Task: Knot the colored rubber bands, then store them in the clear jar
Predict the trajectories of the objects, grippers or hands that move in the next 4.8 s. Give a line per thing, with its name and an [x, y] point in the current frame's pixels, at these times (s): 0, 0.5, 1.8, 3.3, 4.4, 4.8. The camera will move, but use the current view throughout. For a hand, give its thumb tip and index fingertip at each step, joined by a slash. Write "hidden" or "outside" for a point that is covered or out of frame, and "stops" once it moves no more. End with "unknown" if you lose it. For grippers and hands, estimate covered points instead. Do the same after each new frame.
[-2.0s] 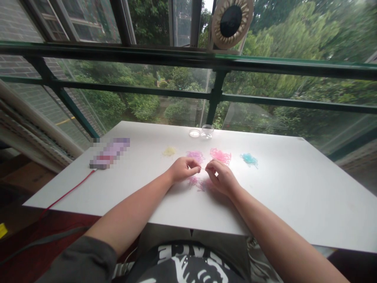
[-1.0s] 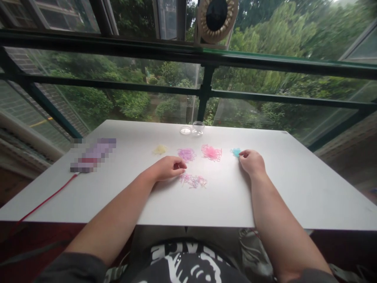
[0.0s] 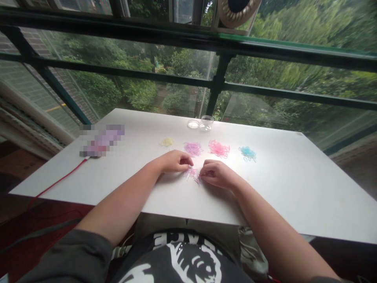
teal rubber band: hidden hidden hidden [205, 159] [250, 152] hidden
left hand: [189, 168]/[193, 167] [193, 168]/[197, 167] [188, 154]/[188, 154] [199, 161]/[199, 164] [189, 155]/[190, 156] [189, 161]/[189, 163]
right hand: [204, 177]/[200, 179] [205, 175]/[203, 176] [210, 168]/[207, 167] [208, 160]/[207, 160] [252, 154]/[252, 150] [224, 162]/[225, 165]

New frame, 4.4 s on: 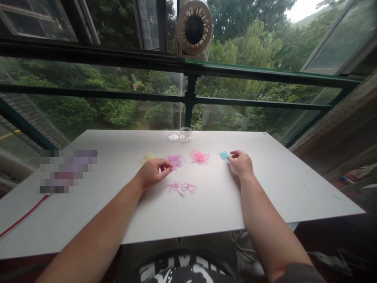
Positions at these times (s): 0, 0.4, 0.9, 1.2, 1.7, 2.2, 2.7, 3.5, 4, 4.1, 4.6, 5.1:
yellow rubber band: hidden hidden hidden hidden [178, 179] [149, 160] hidden hidden hidden hidden hidden hidden
left hand: [171, 170]/[172, 170] [172, 176]/[173, 177] [173, 180]/[176, 181] [176, 184]/[178, 183] [174, 180]/[177, 180] [148, 163]/[149, 163] [164, 172]/[166, 171] [179, 181]/[183, 182] [180, 179]/[183, 178] stops
right hand: [230, 158]/[230, 155] [206, 170]/[208, 173] [198, 195]/[198, 199] [198, 193]/[198, 197] [184, 179]/[183, 182] [188, 176]/[188, 180] [187, 184]/[185, 182] [192, 182]/[189, 184] [188, 174]/[190, 174] [188, 173]/[190, 173] [186, 174]/[188, 173] [183, 174]/[183, 173]

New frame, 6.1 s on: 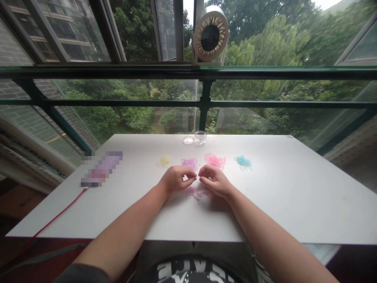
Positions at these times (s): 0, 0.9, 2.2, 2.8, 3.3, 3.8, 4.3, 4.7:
pink rubber band: [198, 178] [201, 174] [211, 164] hidden hidden hidden hidden hidden
left hand: [194, 179]/[196, 179] [189, 172]/[190, 172] [180, 166]/[180, 168] [188, 183]/[190, 183] [189, 183]/[191, 184] [191, 184]/[193, 184] [200, 184]/[202, 185] [198, 184]/[201, 184]
right hand: [201, 180]/[200, 179] [204, 176]/[202, 176] [213, 166]/[210, 168] [214, 188]/[208, 186] [214, 192]/[210, 192] [212, 187]/[212, 189] [205, 187]/[205, 187] [206, 188]/[206, 185]

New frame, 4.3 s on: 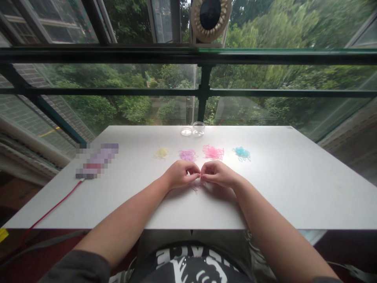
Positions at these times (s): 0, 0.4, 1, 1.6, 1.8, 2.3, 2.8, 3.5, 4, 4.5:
yellow rubber band: [200, 175] [200, 174] [202, 175] [198, 172] [192, 168] [165, 154] [161, 153] hidden hidden hidden
left hand: [198, 175]/[200, 176] [196, 175]/[198, 175] [196, 179]/[201, 179] [195, 173]/[196, 174] [190, 169]/[191, 170] [163, 154]/[163, 155] [159, 153]/[160, 152] [194, 174]/[195, 169] stops
right hand: [202, 178]/[203, 178] [204, 179]/[204, 176] [207, 172]/[208, 171] [203, 173]/[202, 172] [206, 174]/[203, 173] [205, 178]/[202, 179] [206, 174]/[204, 177] [200, 170]/[200, 173] stops

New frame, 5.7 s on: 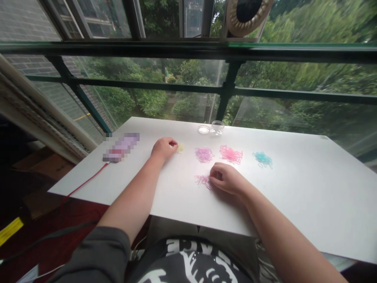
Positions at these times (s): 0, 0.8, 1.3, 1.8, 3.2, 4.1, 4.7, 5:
yellow rubber band: hidden hidden [209, 171] [176, 148] hidden hidden hidden hidden
left hand: [176, 146]/[177, 145] [202, 163]/[203, 161] [206, 173]/[207, 173] [175, 149]/[175, 148] [198, 175]/[200, 173] stops
right hand: [213, 179]/[212, 179] [215, 176]/[212, 177] [214, 173]/[212, 174] [217, 172]/[215, 174] [220, 182]/[217, 182] [222, 178]/[220, 179] [221, 186]/[223, 189] [220, 184]/[221, 189]

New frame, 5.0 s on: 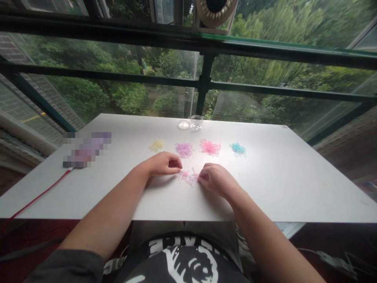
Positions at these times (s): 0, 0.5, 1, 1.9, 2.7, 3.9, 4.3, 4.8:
pink rubber band: hidden [199, 178] [200, 176] [201, 175] [209, 145] hidden hidden hidden
purple rubber band: hidden hidden [197, 175] [197, 171] [176, 145] [181, 147] hidden hidden
left hand: [179, 172]/[181, 170] [179, 172]/[180, 170] [195, 176]/[196, 176] [193, 172]/[196, 173] [172, 146]/[178, 145] [179, 148]/[181, 147] [176, 167]/[178, 166] [175, 174]/[176, 173]
right hand: [201, 178]/[202, 183] [204, 179]/[204, 180] [204, 178]/[205, 179] [204, 178]/[204, 179] [213, 143]/[212, 147] [202, 184]/[201, 179] [200, 178]/[199, 180] [201, 175]/[200, 177]

